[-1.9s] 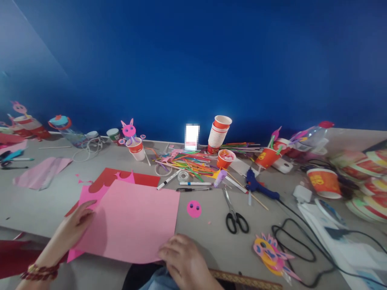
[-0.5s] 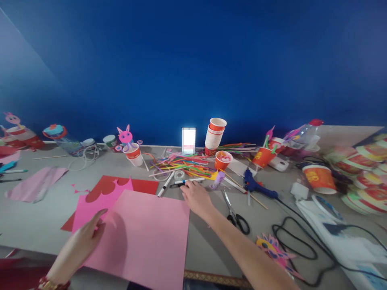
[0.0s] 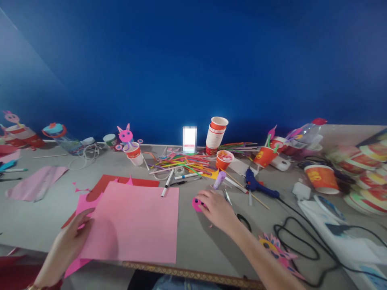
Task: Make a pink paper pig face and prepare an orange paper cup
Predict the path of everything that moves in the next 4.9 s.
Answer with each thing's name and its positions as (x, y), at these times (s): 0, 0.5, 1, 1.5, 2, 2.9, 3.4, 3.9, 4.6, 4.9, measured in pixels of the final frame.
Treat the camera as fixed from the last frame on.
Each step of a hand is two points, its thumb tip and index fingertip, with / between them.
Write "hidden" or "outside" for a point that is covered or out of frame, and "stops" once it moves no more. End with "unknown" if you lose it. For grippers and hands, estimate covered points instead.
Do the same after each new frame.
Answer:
light pink paper sheet: (134, 222) (131, 245) (149, 244) (163, 232) (161, 222) (172, 229) (166, 233) (165, 266) (184, 255) (189, 234)
round pink face cutout: (197, 204) (187, 192) (182, 188) (178, 184) stops
white marker with black tip: (167, 183) (167, 183) (158, 182) stops
left hand: (92, 220)/(94, 210) (88, 230)/(92, 224) (111, 225)/(114, 216) (125, 213)/(126, 206) (124, 212)/(125, 204) (153, 244)/(156, 218) (129, 257)/(145, 247) (123, 242)/(134, 230) (146, 246)/(159, 246) (152, 246)/(161, 246)
right hand: (203, 202)/(196, 200) (192, 195)/(187, 191) (175, 192)/(173, 188) (208, 234)/(199, 222) (214, 243)/(207, 222) (215, 268)/(206, 245) (202, 266)/(194, 240) (244, 282)/(227, 266) outside/(204, 289) (226, 263)/(221, 267)

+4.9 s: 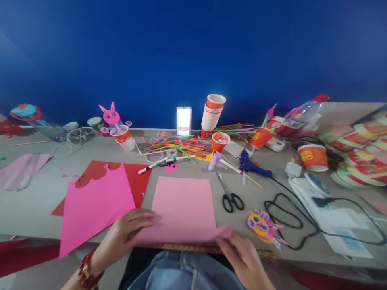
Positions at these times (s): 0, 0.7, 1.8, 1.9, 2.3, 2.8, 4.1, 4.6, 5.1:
light pink paper sheet: (183, 213) (185, 208) stops
left hand: (146, 227)/(155, 226) (177, 240)/(184, 213) (178, 234)/(183, 207) (178, 234)/(183, 206) (180, 247)/(185, 210) (178, 243)/(185, 211) (179, 268)/(186, 214) (165, 277)/(174, 230) (149, 261)/(157, 227)
right hand: (218, 237)/(213, 240) (214, 208)/(205, 193) (213, 207)/(204, 198) (213, 207)/(204, 197) (214, 209)/(206, 200) (216, 210)/(209, 200) (206, 249)/(199, 232) (213, 249)/(201, 233) (228, 259)/(215, 238)

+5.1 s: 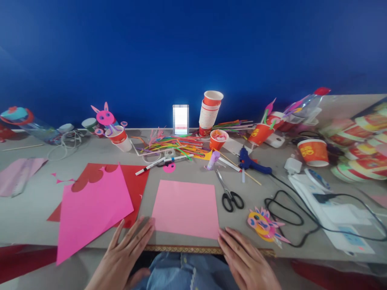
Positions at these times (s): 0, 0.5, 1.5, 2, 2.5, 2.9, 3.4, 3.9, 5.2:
light pink paper sheet: (186, 209) (184, 209) (185, 211) (188, 217) (179, 200) (180, 210) (185, 221) (187, 222) (188, 222)
left hand: (149, 263)/(156, 229) (146, 257)/(152, 229) (152, 249)/(160, 230) (152, 246)/(161, 230) (142, 229)/(146, 216) (149, 220)/(159, 212) (149, 229)/(157, 212) (149, 230)/(158, 211) (162, 213)/(168, 200)
right hand: (229, 258)/(216, 238) (232, 256)/(218, 240) (181, 203)/(178, 183) (178, 198)/(173, 190) (166, 207)/(168, 209) (179, 233)/(174, 233) (194, 254)/(187, 257) (197, 263)/(191, 267) (206, 265)/(195, 259)

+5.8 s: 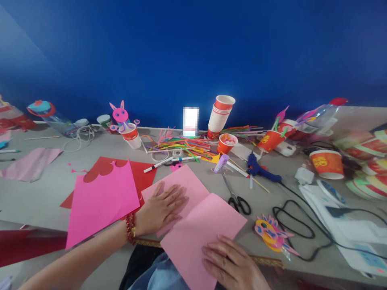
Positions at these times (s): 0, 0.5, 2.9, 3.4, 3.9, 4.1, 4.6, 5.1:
light pink paper sheet: (195, 226) (205, 239) hidden hidden (207, 246) (193, 247) (204, 251) (236, 252)
light pink paper half sheet: hidden (178, 193) (103, 174) (112, 190) (147, 197) (161, 199) (167, 215) (184, 226)
left hand: (179, 216)/(189, 198) (179, 219)/(189, 201) (89, 178)/(85, 175) (89, 196)/(84, 190) unknown
right hand: (217, 274)/(205, 265) (231, 258)/(217, 248) unknown

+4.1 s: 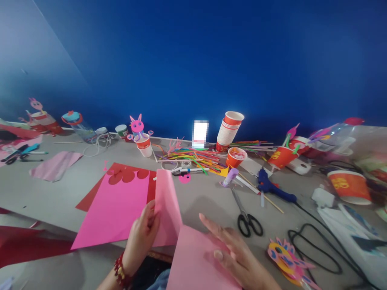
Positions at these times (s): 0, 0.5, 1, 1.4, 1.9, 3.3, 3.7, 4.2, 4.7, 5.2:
light pink paper sheet: (201, 262) (213, 269) (247, 275) (224, 274) (171, 264) (197, 213) stops
light pink paper half sheet: (168, 209) (174, 226) (191, 239) (177, 236) (147, 224) hidden hidden hidden (164, 204) (164, 204)
magenta paper with scalloped cuts: (115, 208) (115, 208) (117, 207) (116, 204) (116, 201) (121, 195) stops
left hand: (156, 216)/(157, 206) (150, 233)/(151, 216) (139, 230)/(147, 224) (135, 224)/(139, 228) (129, 220)/(133, 226) (173, 225)/(183, 210) (178, 234)/(186, 209) (178, 238)/(187, 211) (177, 176)/(179, 174) (178, 176)/(178, 177)
right hand: (213, 252)/(200, 220) (214, 252)/(205, 244) (240, 244)/(233, 250) (221, 243)/(213, 246) (157, 236)/(158, 204) (223, 235)/(217, 224) (228, 230)/(220, 220) (197, 216)/(192, 213) (199, 209)/(194, 211) (202, 204)/(197, 207)

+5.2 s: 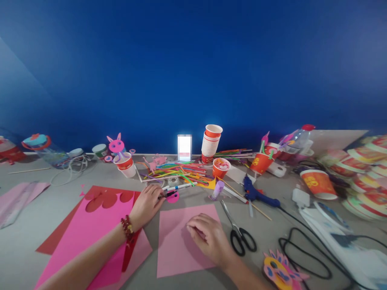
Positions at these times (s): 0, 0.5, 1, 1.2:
black pen: (171, 193) (207, 229) (213, 241) (211, 244)
black pen cap: hidden (184, 237) (168, 213) (182, 194)
left hand: (164, 197)/(164, 197) (180, 238)/(182, 242) (166, 213)/(164, 219) (181, 194)/(182, 195)
right hand: (191, 227)/(187, 231) (191, 228)/(187, 237) (200, 234)/(191, 239) (194, 239)/(184, 238)

